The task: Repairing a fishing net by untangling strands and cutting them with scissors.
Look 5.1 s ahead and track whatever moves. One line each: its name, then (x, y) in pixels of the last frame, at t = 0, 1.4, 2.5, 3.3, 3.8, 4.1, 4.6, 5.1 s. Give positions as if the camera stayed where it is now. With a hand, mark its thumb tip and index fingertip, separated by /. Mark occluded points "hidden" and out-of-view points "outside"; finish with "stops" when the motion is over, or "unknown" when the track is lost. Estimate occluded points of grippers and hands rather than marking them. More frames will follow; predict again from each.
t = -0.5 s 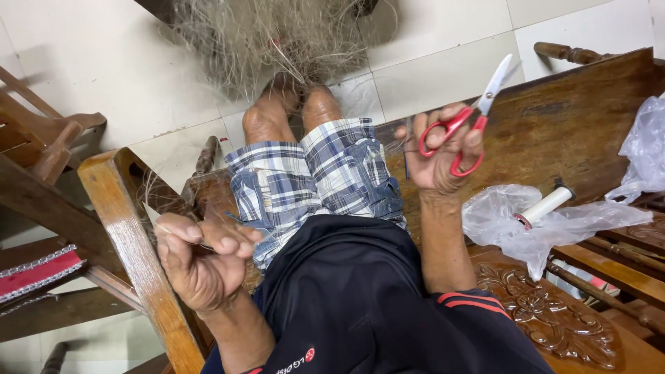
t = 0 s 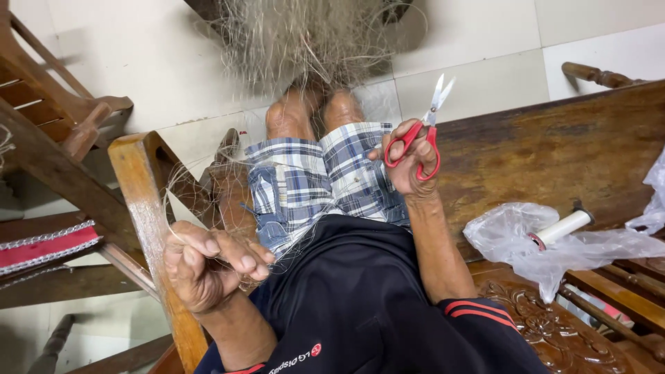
red-handled scissors: (425, 127) (448, 128) (470, 134) (427, 182) (411, 186) (426, 167) (438, 134) (440, 126)
tangled strand of clear fishing net line: (234, 244) (161, 265) (231, 178) (360, 196) (340, 182) (284, 205) (214, 222) (201, 200)
left hand: (192, 252)/(212, 252) (64, 296)/(76, 288) (179, 161)/(182, 150) (341, 193)/(378, 166) (311, 170)/(337, 156) (259, 215)/(295, 203) (104, 250)/(133, 219) (100, 204)/(119, 175)
right hand: (421, 144)/(397, 131) (446, 131)/(428, 122) (466, 144)/(449, 126) (403, 213)/(396, 181) (385, 218)/(378, 187) (419, 192)/(398, 169) (439, 147)/(414, 133) (432, 134)/(420, 122)

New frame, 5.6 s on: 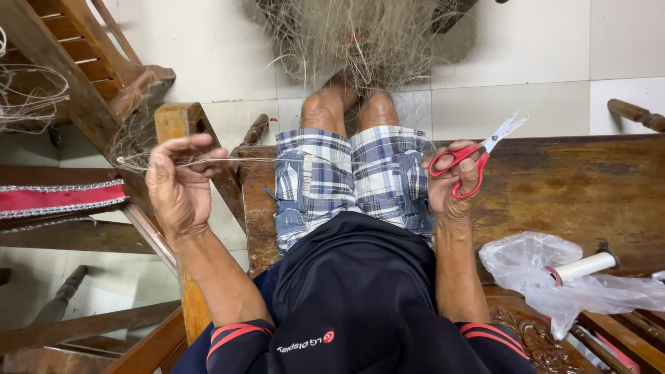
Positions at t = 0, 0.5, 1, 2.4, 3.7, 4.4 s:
red-handled scissors: (478, 153) (491, 157) (516, 154) (587, 154) (593, 163) (594, 170)
tangled strand of clear fishing net line: (234, 160) (211, 148) (231, 154) (283, 156) (322, 169) (335, 165)
left hand: (156, 157)/(183, 140) (70, 133)/(85, 123) (68, 146)/(85, 139) (83, 134)/(115, 116) (220, 130)/(236, 134) (234, 137)/(235, 133)
right hand: (466, 158)/(457, 144) (481, 161)/(470, 148) (504, 154)/(496, 143) (583, 157)/(566, 143) (584, 154)/(574, 149) (574, 167)/(565, 154)

